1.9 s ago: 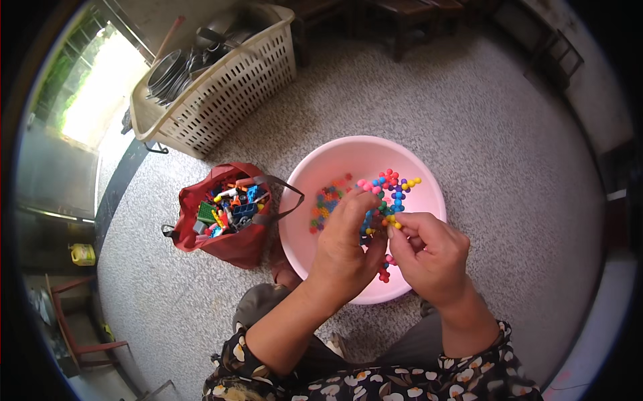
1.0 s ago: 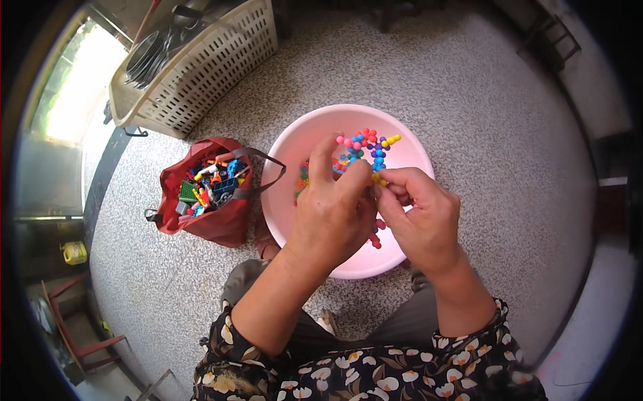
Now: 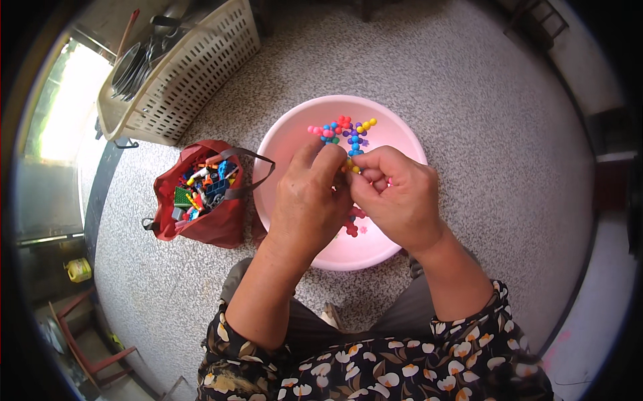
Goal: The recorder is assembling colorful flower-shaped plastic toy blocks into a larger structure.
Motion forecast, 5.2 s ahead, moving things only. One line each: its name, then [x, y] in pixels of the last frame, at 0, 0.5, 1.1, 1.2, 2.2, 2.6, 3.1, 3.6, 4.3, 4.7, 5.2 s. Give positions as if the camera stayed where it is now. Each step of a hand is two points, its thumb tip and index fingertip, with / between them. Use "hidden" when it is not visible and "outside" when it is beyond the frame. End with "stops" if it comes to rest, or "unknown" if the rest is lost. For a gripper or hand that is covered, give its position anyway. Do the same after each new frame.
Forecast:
large multicolored flower-block structure: [351, 152] [349, 160] [340, 174] [340, 172] [373, 187] [375, 187] [405, 187] [408, 192] [389, 204] [358, 175] [339, 172]
small pink, red, blue and green block cluster: [331, 131] [347, 135] [321, 129] [320, 127] [364, 140] [372, 140] [397, 137] [414, 137] [421, 121] [433, 139] [443, 165]
yellow flower block: [351, 166] [354, 165] [415, 135] [422, 133] hidden hidden hidden hidden hidden [421, 164] [425, 189]
pink flower block: [389, 182] [409, 176] [436, 168] [437, 165] hidden hidden hidden hidden hidden hidden hidden
left hand: [341, 174]/[341, 162] [345, 175]/[340, 163] [338, 169]/[325, 157] [336, 167]/[323, 154] [370, 203]/[365, 179] [356, 187]/[354, 167] [312, 148]/[323, 137] [358, 158]/[384, 192] [354, 191]/[392, 201] [341, 179]/[348, 157] [341, 186]/[343, 136]
right hand: [357, 178]/[360, 163] [358, 174]/[361, 163] [416, 139]/[406, 139] [431, 132]/[419, 136] [439, 126]/[368, 125] [404, 133]/[371, 133] [422, 134]/[390, 132] [444, 136]/[406, 118] [447, 123]/[412, 117] [447, 129]/[415, 122] [461, 163]/[425, 150]

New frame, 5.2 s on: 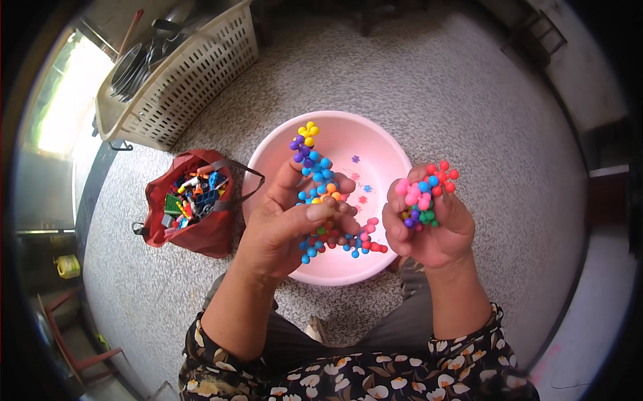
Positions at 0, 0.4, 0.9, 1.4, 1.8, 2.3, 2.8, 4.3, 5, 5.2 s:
large multicolored flower-block structure: [321, 195] [327, 188] [325, 210] [326, 207] [328, 214] [329, 208] [311, 220] [322, 212] [320, 211] [308, 202]
small pink, red, blue and green block cluster: [426, 191] [431, 210] [424, 191] [418, 173] [420, 185] [415, 184] [372, 199] [403, 202] [396, 216] [380, 219]
left hand: [322, 210]/[327, 159] [337, 200]/[333, 152] [356, 233]/[348, 179] [315, 188]/[336, 161] [321, 198]/[334, 178] [343, 210]/[360, 192] [302, 189]/[346, 152] [308, 189]/[340, 171] [320, 202]/[342, 166] [328, 201]/[342, 174]
right hand: [445, 189]/[409, 175] [453, 222]/[407, 186] [446, 194]/[408, 168] [439, 167]/[408, 154] [440, 192]/[409, 163] [436, 182]/[403, 161] [393, 194]/[363, 177] [407, 217]/[395, 183] [396, 232]/[388, 200] [379, 231]/[374, 204]

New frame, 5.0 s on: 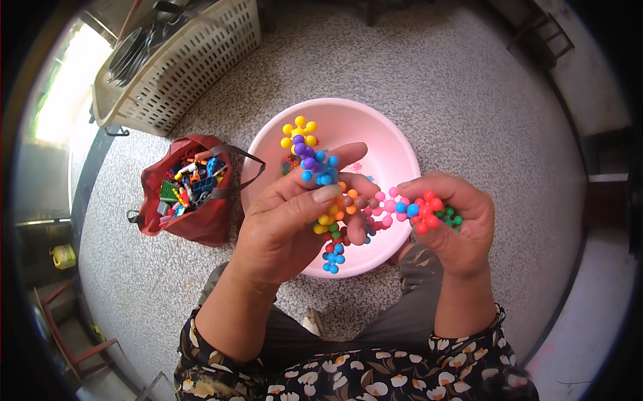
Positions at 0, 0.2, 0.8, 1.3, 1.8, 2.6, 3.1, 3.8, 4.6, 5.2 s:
large multicolored flower-block structure: [332, 200] [319, 191] [318, 186] [326, 193] [295, 192] [350, 225] [360, 220] [358, 205] [361, 212] [354, 206]
small pink, red, blue and green block cluster: [416, 210] [398, 212] [393, 214] [396, 214] [369, 197] [407, 268] [411, 255] [421, 230] [415, 253] [402, 236]
yellow flower block: hidden hidden hidden hidden hidden [433, 181] [423, 189] [413, 186] [417, 194] [416, 203]
left hand: [334, 191]/[355, 153] [342, 191]/[356, 161] [341, 188]/[354, 161] [347, 187]/[363, 170] [304, 174]/[329, 154] [359, 256]/[369, 181] [371, 247]/[378, 185] [366, 227]/[370, 174] [357, 234]/[363, 190] [357, 223]/[354, 181]
right hand: [416, 227]/[408, 192] [397, 225]/[392, 195] [388, 228]/[386, 203] [390, 221]/[383, 201] [421, 163]/[373, 170] [456, 173]/[424, 180] [446, 174]/[411, 172] [422, 178]/[399, 176] [433, 192]/[404, 181] [432, 215]/[418, 188]

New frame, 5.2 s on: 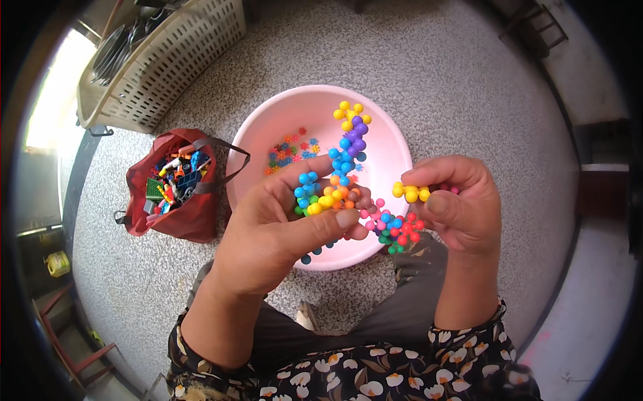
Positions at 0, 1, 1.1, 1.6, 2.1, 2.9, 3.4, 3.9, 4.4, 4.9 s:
large multicolored flower-block structure: [342, 195] [344, 193] [345, 193] [350, 198] [350, 200] [335, 196] [330, 194] [317, 182] [320, 183] [314, 182]
small pink, red, blue and green block cluster: [396, 228] [392, 242] [391, 243] [397, 250] [400, 250] [400, 225] [395, 220] [383, 196] hidden hidden
yellow flower block: [411, 191] [375, 222] [376, 223] [377, 227] [375, 227] [372, 212] [365, 209] [356, 189] [354, 187] [350, 184]
pink flower block: hidden hidden hidden hidden hidden [423, 152] [429, 157] [411, 176] [375, 191] [366, 186]
left hand: [346, 215]/[341, 168] [355, 220]/[347, 172] [355, 223]/[349, 174] [354, 222]/[351, 179] [353, 228]/[348, 180] [358, 237]/[342, 152] [366, 245]/[341, 150] [359, 219]/[332, 142] [355, 205]/[325, 140] [355, 202]/[330, 154]
right hand: [430, 205]/[413, 174] [390, 233]/[387, 219] [391, 233]/[389, 220] [391, 232]/[391, 224] [388, 236]/[386, 222] [433, 140]/[416, 135] [446, 144]/[412, 138] [406, 186]/[410, 158] [371, 200]/[380, 178] [384, 191]/[383, 176]

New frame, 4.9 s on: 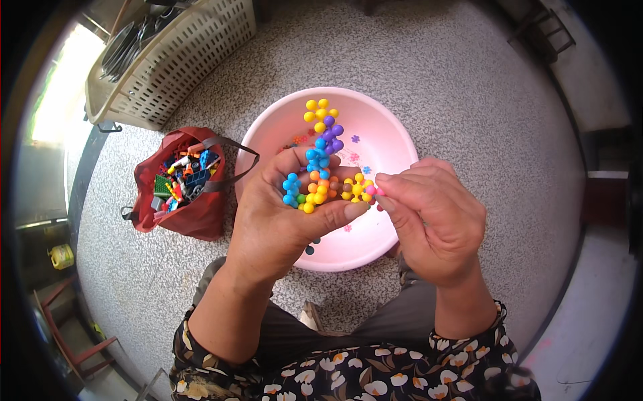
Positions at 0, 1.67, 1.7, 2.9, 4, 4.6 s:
large multicolored flower-block structure: [323, 185] [226, 149] [231, 150] [360, 167] [369, 172] [353, 165]
yellow flower block: [358, 188] [242, 134] [249, 135] [395, 150] [393, 149] [373, 144]
pink flower block: [374, 190] [248, 116] [256, 117] [414, 140] [407, 140] [391, 136]
pink flower block: hidden hidden hidden [464, 165] [393, 197] [386, 191]
left hand: [362, 206]/[338, 158] [180, 148]/[227, 118] [188, 148]/[234, 118] [362, 225]/[356, 149] [374, 234]/[361, 151] [365, 221]/[349, 149]
right hand: [391, 196]/[390, 181] [344, 238]/[343, 235] [344, 240]/[343, 237] [461, 177]/[470, 152] [391, 209]/[405, 189] [387, 200]/[399, 180]

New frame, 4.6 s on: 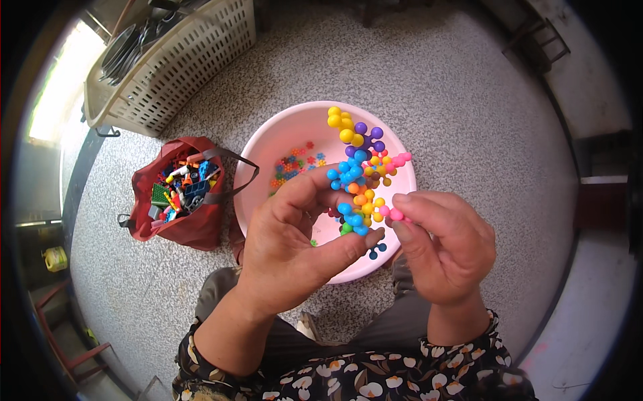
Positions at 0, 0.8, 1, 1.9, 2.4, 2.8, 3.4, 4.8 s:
large multicolored flower-block structure: [362, 187] [361, 192] [359, 193] [199, 163] [196, 189] [257, 199] [296, 224] [380, 241]
small pink, red, blue and green block cluster: hidden hidden hidden [243, 136] [243, 158] [326, 153] [393, 195] [447, 257]
yellow flower block: [381, 168] [380, 176] [384, 177] [218, 139] [217, 172] [299, 178] [356, 211] [420, 259]
pink flower block: [398, 161] [396, 171] [400, 170] [232, 120] [223, 152] [325, 164] [395, 197] [441, 271]
pink flower block: [393, 214] [383, 214] [379, 216] [199, 181] [188, 222] [270, 245] [307, 275] [363, 282]
joined blue and yellow flower blocks: hidden hidden hidden [339, 218] [347, 205] [355, 192] [375, 158] [454, 197]
left hand: [373, 241]/[357, 172] [368, 245]/[357, 181] [369, 245]/[358, 180] [217, 196]/[189, 152] [200, 224]/[172, 177] [269, 268]/[251, 178] [267, 308]/[301, 181] [353, 298]/[377, 195]
right hand: [394, 221]/[405, 204] [388, 224]/[398, 206] [384, 226]/[393, 206] [345, 213]/[343, 208] [332, 242]/[329, 238] [339, 259]/[342, 257] [381, 157]/[363, 153] [480, 202]/[464, 176]

